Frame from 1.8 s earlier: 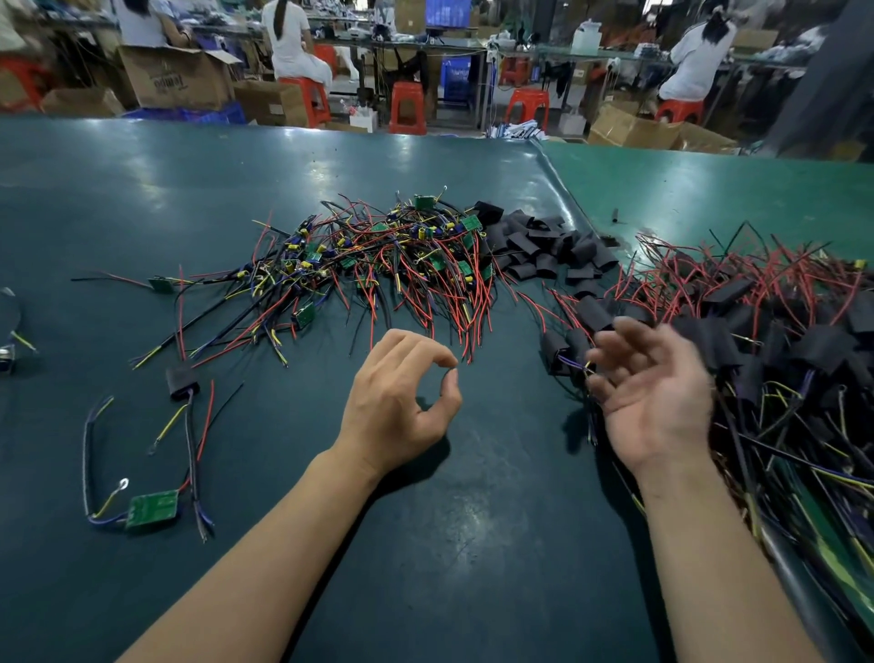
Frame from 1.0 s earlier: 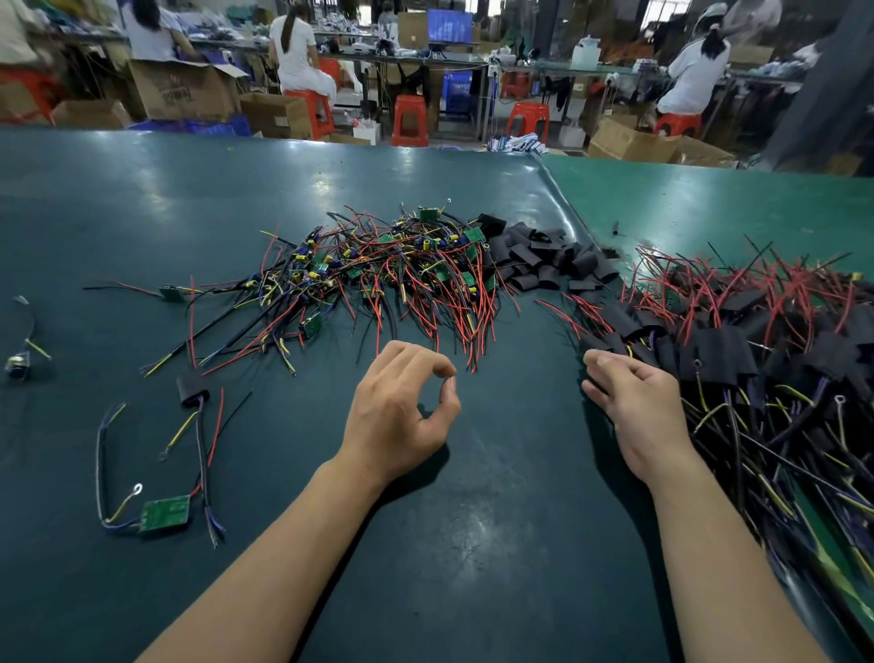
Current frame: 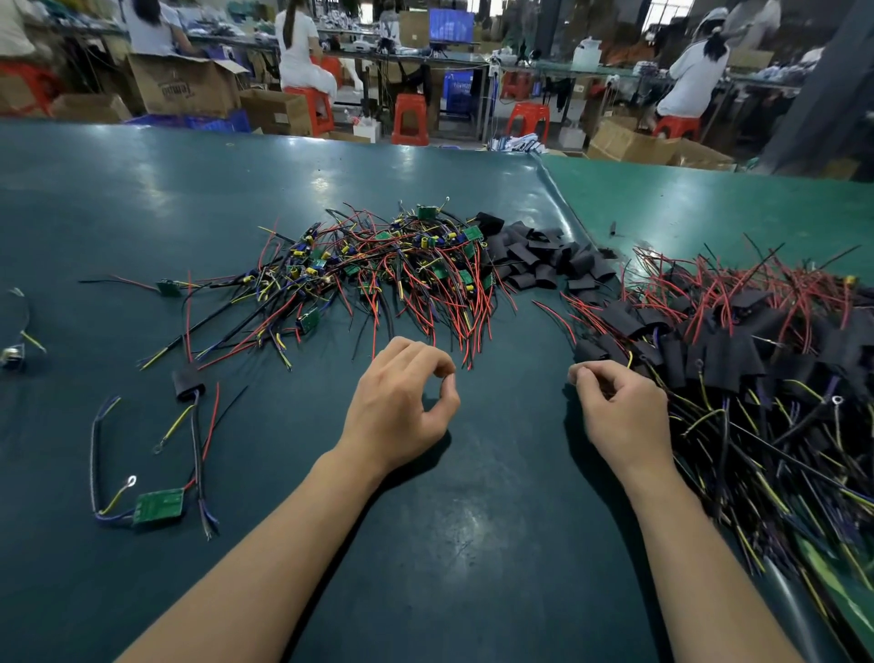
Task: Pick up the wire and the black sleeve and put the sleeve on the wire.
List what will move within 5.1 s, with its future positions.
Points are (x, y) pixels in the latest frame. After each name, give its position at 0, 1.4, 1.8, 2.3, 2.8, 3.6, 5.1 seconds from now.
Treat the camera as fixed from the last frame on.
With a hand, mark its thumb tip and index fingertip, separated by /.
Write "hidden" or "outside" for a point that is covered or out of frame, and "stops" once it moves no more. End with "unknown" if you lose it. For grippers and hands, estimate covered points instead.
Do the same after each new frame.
wire assembly with circuit board: (472, 234) (473, 232) (506, 236) (540, 395) (514, 391) (481, 394) (580, 335)
left hand: (446, 377)/(442, 375) (443, 376)/(434, 377) (442, 377)/(433, 378) (452, 377)/(442, 373) (481, 406)/(483, 373) (481, 399)/(471, 380) (467, 251)/(455, 252)
right hand: (582, 368)/(569, 371) (523, 207)/(519, 218) (603, 194)/(596, 204) (531, 351)/(538, 333) (497, 411)/(506, 370) (491, 409)/(490, 353) (575, 345)/(572, 328)

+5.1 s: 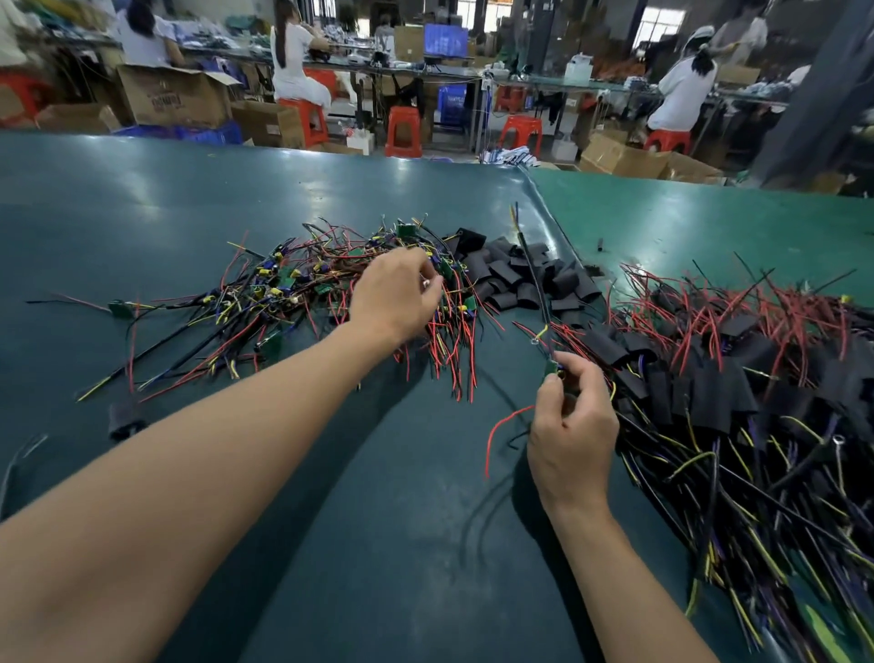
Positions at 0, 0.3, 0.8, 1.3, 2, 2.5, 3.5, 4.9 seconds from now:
wire assembly with circuit board: (553, 369) (560, 368) (565, 369) (557, 370) (524, 380) (532, 381) (554, 376) (540, 380)
black sleeve: hidden hidden (503, 249) (447, 349) (382, 457) (387, 457) (377, 420) (368, 388)
left hand: (439, 271)/(428, 272) (487, 269)/(476, 252) (516, 253)/(500, 227) (481, 355)/(455, 341) (409, 465)/(409, 434) (407, 479)/(403, 442) (393, 434)/(398, 389) (385, 410)/(366, 371)
right hand: (552, 377)/(549, 356) (558, 376)/(554, 355) (562, 373)/(565, 347) (551, 373)/(548, 354) (495, 385)/(509, 365) (494, 384)/(509, 380) (516, 381)/(526, 374) (502, 388)/(510, 379)

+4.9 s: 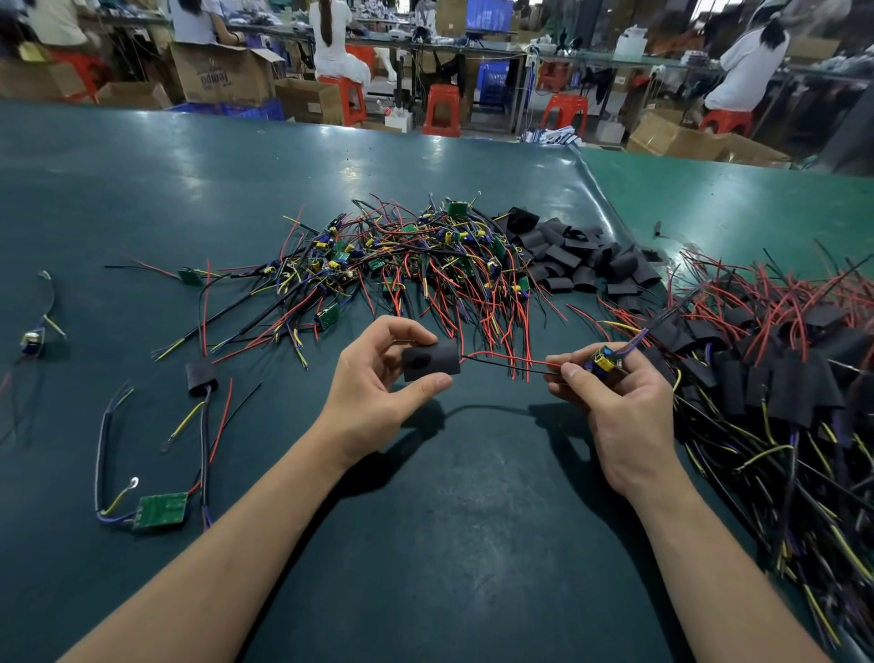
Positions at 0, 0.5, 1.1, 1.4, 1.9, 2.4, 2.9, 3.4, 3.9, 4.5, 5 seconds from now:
wire assembly with circuit board: (605, 361) (596, 360) (592, 358) (557, 373) (514, 382) (513, 380) (504, 375) (502, 377) (585, 351) (711, 376) (711, 376)
black sleeve: (432, 360) (435, 364) (462, 386) (467, 390) (471, 380) (480, 386) (473, 380) (474, 378) (556, 337) (710, 341) (710, 341)
left hand: (447, 382)/(430, 343) (451, 387)/(443, 347) (477, 407)/(475, 354) (483, 411)/(474, 358) (468, 404)/(471, 352) (491, 408)/(487, 366) (484, 399)/(478, 356) (483, 400)/(480, 351) (480, 375)/(476, 341) (451, 373)/(446, 351) (484, 307)/(478, 335)
right hand: (562, 368)/(574, 359) (555, 371)/(565, 355) (555, 373)/(561, 359) (554, 350)/(523, 356) (528, 377)/(517, 362) (518, 390)/(519, 373) (524, 375)/(526, 369) (518, 375)/(508, 377) (555, 346)/(556, 358) (587, 343)/(570, 368) (586, 345)/(566, 372)

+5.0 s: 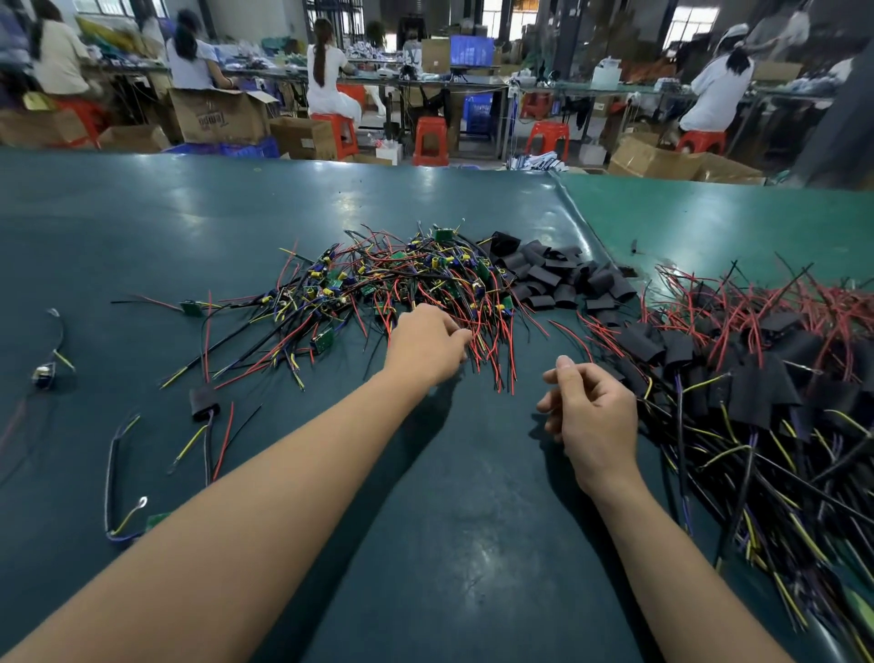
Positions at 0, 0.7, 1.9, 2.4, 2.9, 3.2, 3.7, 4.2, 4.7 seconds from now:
wire assembly with circuit board: hidden (527, 383) (635, 358) (674, 365) (656, 334) (541, 390) (548, 408) (537, 387) (588, 368)
black sleeve: hidden hidden hidden (533, 338) (455, 353) (427, 397) (420, 389) (425, 390) (437, 384)
left hand: (469, 327)/(465, 353) (555, 444)/(560, 439) (540, 315)/(537, 316) (532, 340)/(532, 318) (459, 359)/(464, 328) (432, 411)/(440, 374) (430, 398)/(433, 359) (435, 400)/(437, 361) (442, 399)/(442, 352)
right hand: (564, 358)/(546, 384) (510, 397)/(512, 366) (669, 351)/(658, 352) (712, 364)/(706, 351) (652, 331)/(662, 309) (510, 382)/(505, 385) (534, 387)/(540, 381) (518, 393)/(516, 386) (556, 363)/(565, 351)

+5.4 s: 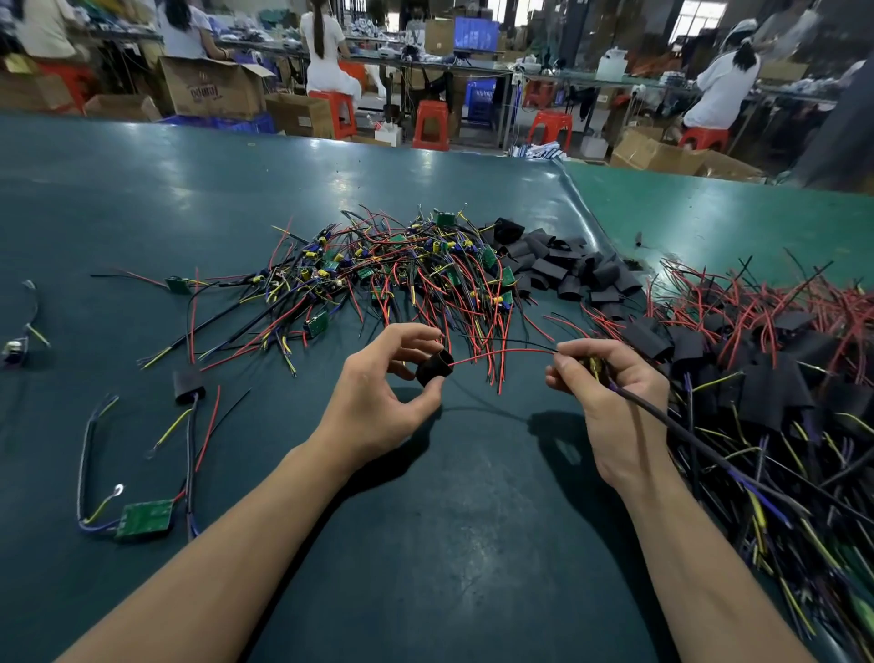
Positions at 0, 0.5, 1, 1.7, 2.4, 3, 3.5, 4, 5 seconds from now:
wire assembly with circuit board: (593, 366) (586, 373) (579, 379) (570, 382) (530, 380) (497, 387) (500, 383) (508, 378) (501, 393)
black sleeve: (434, 366) (424, 361) (426, 361) (425, 364) (457, 389) (467, 390) (467, 388) (472, 387) (472, 400)
left hand: (441, 380)/(439, 332) (432, 372)/(425, 323) (435, 374)/(426, 325) (430, 374)/(435, 328) (456, 407)/(478, 357) (472, 406)/(491, 350) (473, 402)/(484, 340) (476, 398)/(480, 355) (494, 411)/(508, 361)
right hand: (558, 357)/(560, 351) (545, 366)/(546, 359) (539, 377)/(538, 369) (534, 382)/(533, 378) (523, 386)/(506, 357) (503, 390)/(501, 371) (518, 390)/(509, 374) (529, 379)/(528, 372) (500, 395)/(503, 388)

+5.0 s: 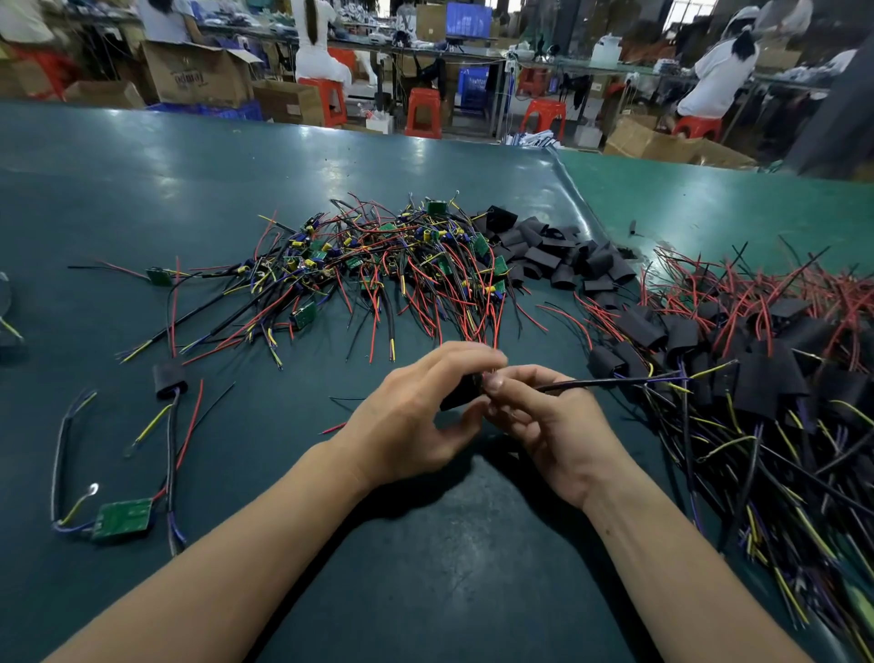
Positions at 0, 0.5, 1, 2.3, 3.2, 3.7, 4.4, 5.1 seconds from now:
wire assembly with circuit board: (492, 384) (509, 372) (508, 372) (701, 354) (701, 354) (701, 354) hidden hidden
black sleeve: (462, 391) (483, 371) (482, 367) (707, 321) (707, 321) (707, 321) hidden hidden
wire assembly with circuit board: hidden hidden hidden hidden (359, 302) (500, 376) (589, 332) (575, 333)
left hand: (484, 402)/(498, 351) (461, 385)/(462, 346) (460, 372)/(457, 321) (434, 362)/(421, 362) (356, 317)/(347, 301) (460, 366)/(472, 353) (422, 323)/(426, 325) (576, 270)/(557, 234)
right hand: (490, 386)/(493, 379) (508, 367)/(508, 365) (494, 358)/(487, 366) (520, 360)/(509, 358) (519, 360)/(508, 364) (514, 353)/(510, 357) (605, 336)/(607, 330) (583, 343)/(592, 334)

